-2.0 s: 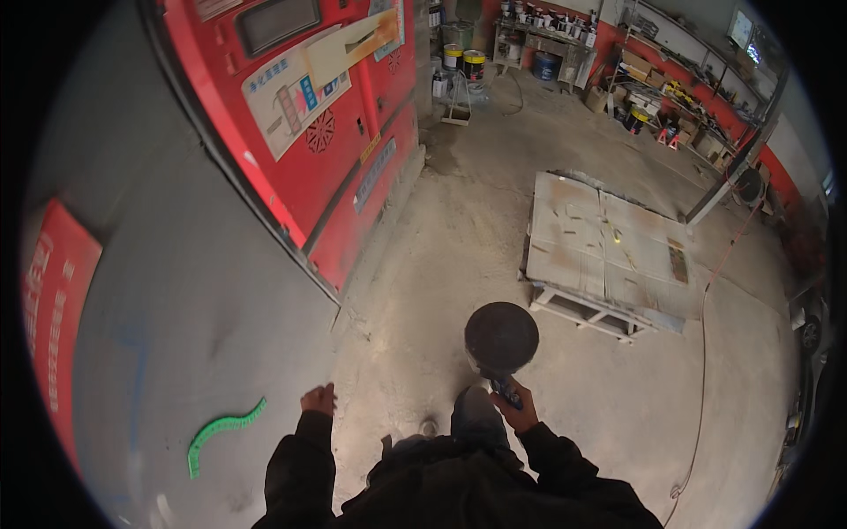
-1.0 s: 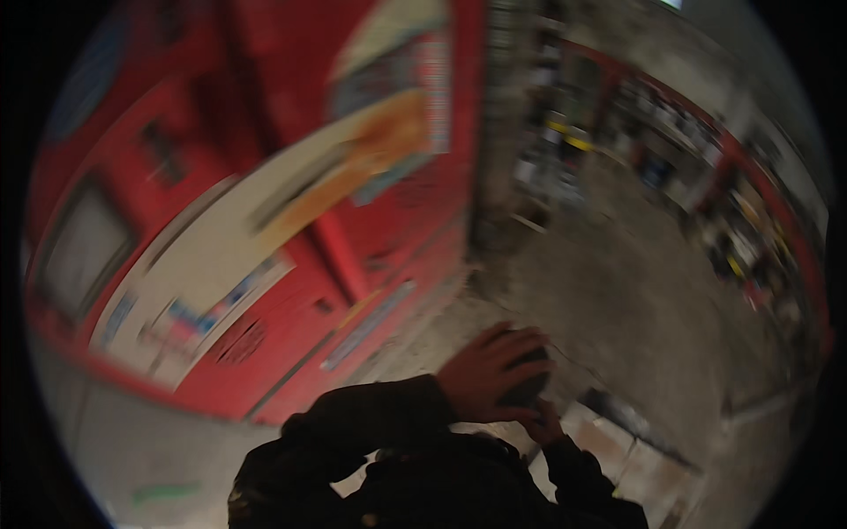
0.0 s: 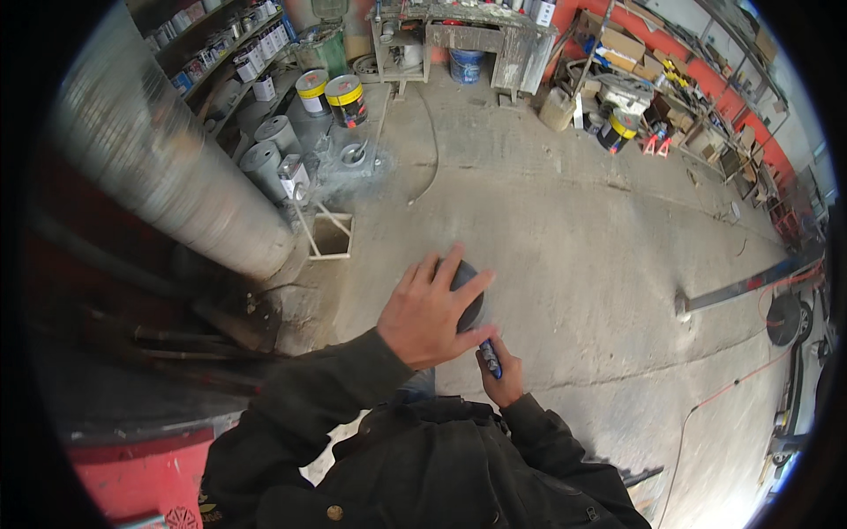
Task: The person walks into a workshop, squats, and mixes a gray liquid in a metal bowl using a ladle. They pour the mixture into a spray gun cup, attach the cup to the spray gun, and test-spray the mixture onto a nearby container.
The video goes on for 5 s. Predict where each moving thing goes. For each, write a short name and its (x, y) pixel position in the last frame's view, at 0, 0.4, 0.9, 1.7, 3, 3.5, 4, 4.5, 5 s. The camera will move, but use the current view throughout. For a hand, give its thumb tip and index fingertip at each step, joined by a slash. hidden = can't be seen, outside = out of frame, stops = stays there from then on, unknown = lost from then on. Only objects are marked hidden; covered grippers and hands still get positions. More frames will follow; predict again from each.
blue spray gun with gray cup: (486, 348) (499, 207) (488, 99) (385, 34) (333, 32) (344, 43) (388, 97) (390, 128) (387, 146)
round gray cup lid: (459, 294) (464, 112) (364, 66) (321, 69) (362, 51) (381, 70) (402, 127) (387, 195) (386, 203)
left hand: (484, 330)/(492, 276) (466, 139)/(473, 97) (338, 61)/(363, 65) (307, 72)/(309, 74) (357, 45)/(354, 59) (381, 67)/(375, 82) (402, 120)/(401, 142) (387, 188)/(387, 207) (395, 190)/(388, 199)
right hand: (481, 357)/(490, 326) (498, 218)/(502, 187) (485, 103)/(482, 96) (392, 37)/(388, 37) (329, 33)/(332, 31) (349, 47)/(351, 49) (393, 96)/(390, 99) (394, 130)/(393, 131) (390, 144)/(387, 149)

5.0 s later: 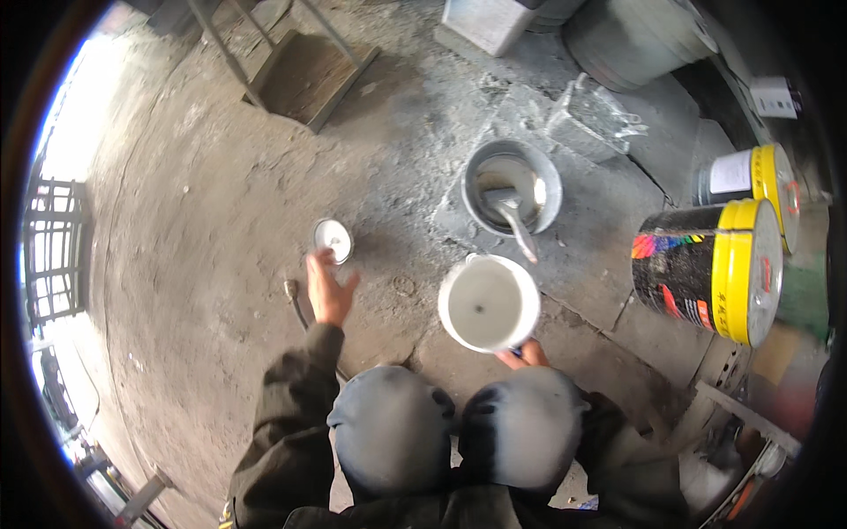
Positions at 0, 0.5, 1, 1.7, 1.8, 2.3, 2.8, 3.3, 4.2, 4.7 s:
blue spray gun with gray cup: (500, 333) (407, 250) (364, 297) (356, 291) (361, 281) (378, 250) (382, 251) (394, 250) (364, 240) (374, 237)
gray paint brush: (513, 218) (513, 218) (517, 213) (526, 195) (533, 201) (530, 193) (545, 194) (535, 192) (521, 207) (535, 203)
left hand: (360, 281)/(333, 251) (402, 304)/(400, 282) (367, 328)/(371, 331) (356, 312)/(347, 319) (360, 301)/(348, 307) (372, 278)/(358, 286) (371, 280)/(359, 284) (375, 280)/(362, 289) (347, 271)/(337, 273) (357, 267)/(348, 269)
right hand: (498, 347)/(494, 328) (414, 347)/(408, 285) (514, 249)/(521, 226) (536, 197)/(541, 194) (546, 200)/(552, 196) (534, 192)/(538, 191) (564, 197)/(558, 194) (547, 204)/(540, 193) (524, 216)/(525, 204) (543, 198)/(536, 198)

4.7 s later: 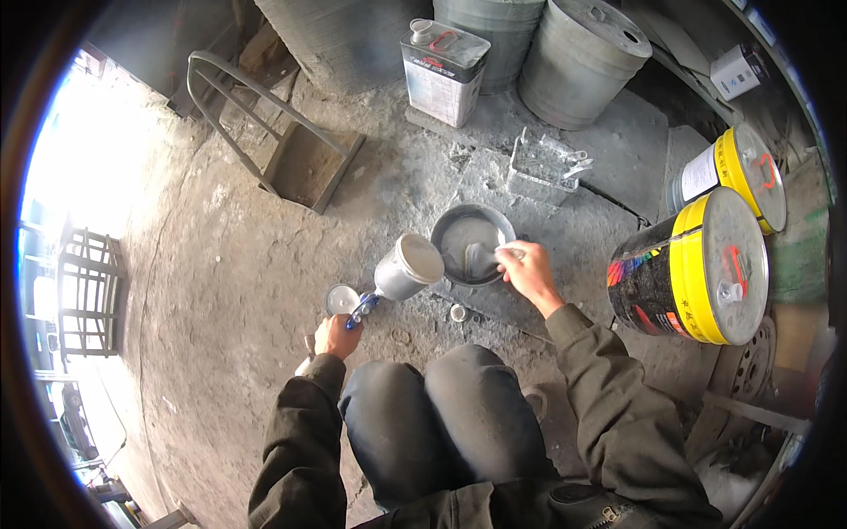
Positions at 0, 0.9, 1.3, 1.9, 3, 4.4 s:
gray paint brush: (484, 257) (485, 267) (489, 251) (431, 274) (443, 283) (481, 260)
right hand: (498, 250)/(495, 251) (509, 259)/(500, 256) (494, 263)/(493, 254) (430, 278)/(431, 272) (445, 292)/(439, 287) (507, 268)/(494, 253)

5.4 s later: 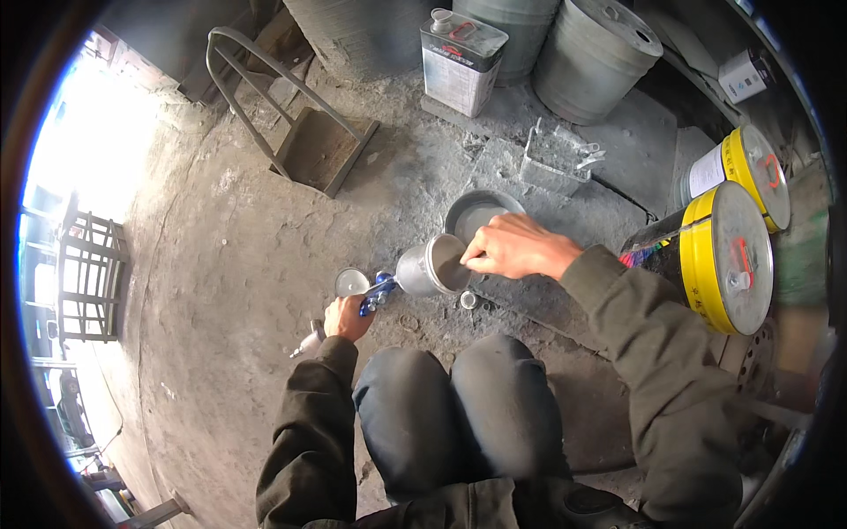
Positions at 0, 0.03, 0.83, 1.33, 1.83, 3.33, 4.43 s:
blue spray gun with gray cup: (386, 282) (387, 282) (412, 270) (413, 270) (393, 270) (407, 278) (408, 278)
gray paint brush: (458, 264) (462, 265) (488, 254) (496, 249) (516, 229) (492, 248) (492, 250)
left hand: (375, 310)/(368, 306) (376, 310)/(368, 307) (390, 297)/(385, 295) (394, 294)/(388, 291) (377, 294)/(372, 293) (391, 307)/(387, 304) (381, 302)/(376, 298)
right hand: (471, 264)/(487, 267) (476, 260)/(493, 261) (495, 256)/(491, 248) (498, 251)/(500, 246) (535, 227)/(532, 218) (504, 239)/(501, 236) (503, 252)/(492, 242)

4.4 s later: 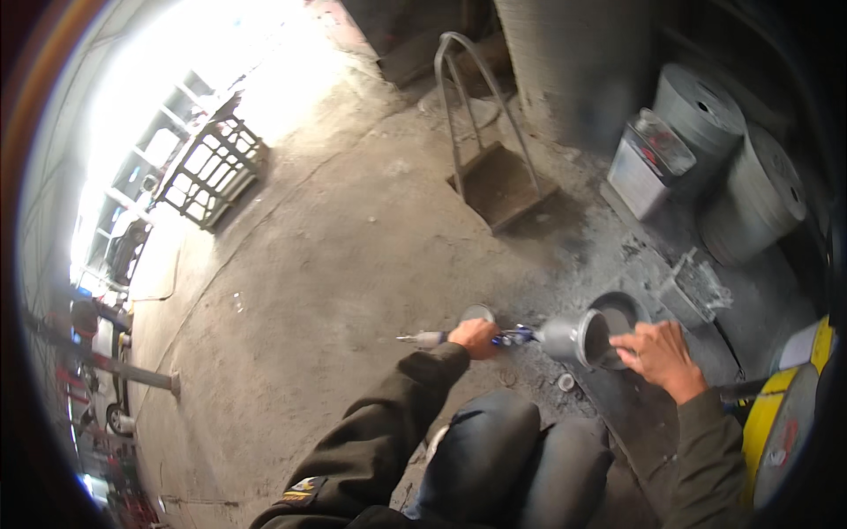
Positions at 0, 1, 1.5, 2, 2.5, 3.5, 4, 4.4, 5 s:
blue spray gun with gray cup: (524, 336) (498, 327) (502, 319) (498, 317) (492, 312) (609, 83) (633, 49) (590, 105) (479, 344)
gray paint brush: (611, 345) (594, 337) (593, 354) (599, 351) (626, 345) (620, 358) (629, 360) (632, 351) (617, 339)
left hand: (492, 345)/(488, 340) (479, 346)/(472, 339) (479, 339)/(478, 329) (475, 336)/(474, 324) (482, 328)/(466, 332) (608, 105)/(595, 108) (636, 74)/(625, 65) (598, 129)/(581, 137) (479, 357)/(466, 363)
right hand: (619, 351)/(614, 339) (614, 347)/(611, 342) (611, 349)/(604, 352) (623, 350)/(618, 353) (639, 355)/(640, 350) (632, 374)/(631, 369) (640, 379)/(639, 373) (645, 366)/(645, 361) (632, 348)/(632, 339)

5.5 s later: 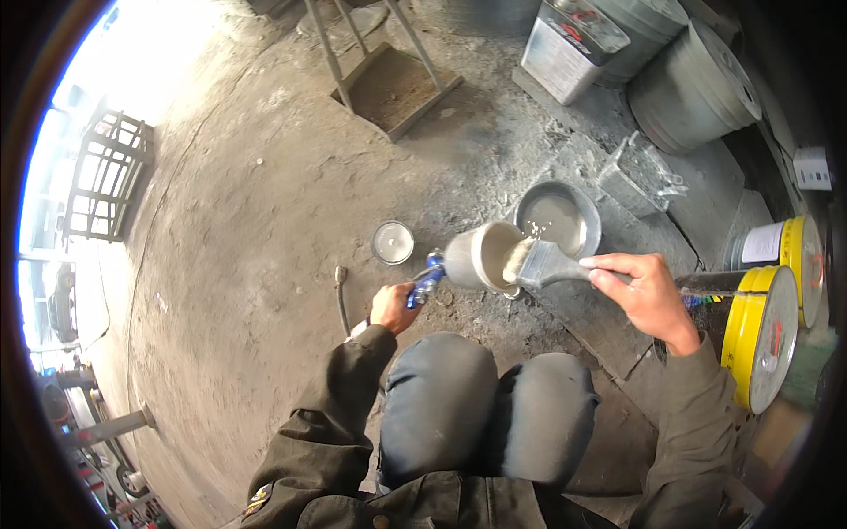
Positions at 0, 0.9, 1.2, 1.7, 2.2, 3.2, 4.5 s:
blue spray gun with gray cup: (434, 268) (448, 274) (431, 262) (448, 201) (394, 204) (303, 261) (303, 261)
round gray cup lid: (392, 242) (392, 242) (392, 242) (392, 242) (392, 242) (392, 242) (539, 222)
gray paint brush: (548, 264) (543, 276) (584, 254) (620, 243) (572, 245) (578, 242) (568, 244)
left hand: (420, 301)/(416, 291) (428, 300)/(426, 291) (413, 290)/(411, 282) (418, 239)/(412, 220) (386, 243)/(373, 238) (366, 272)/(366, 267) (518, 217)/(514, 195)
right hand: (592, 273)/(586, 260) (553, 285)/(552, 276) (616, 262)/(614, 249) (644, 264)/(642, 254) (590, 247)/(594, 244) (601, 258)/(605, 256) (580, 247)/(584, 243)

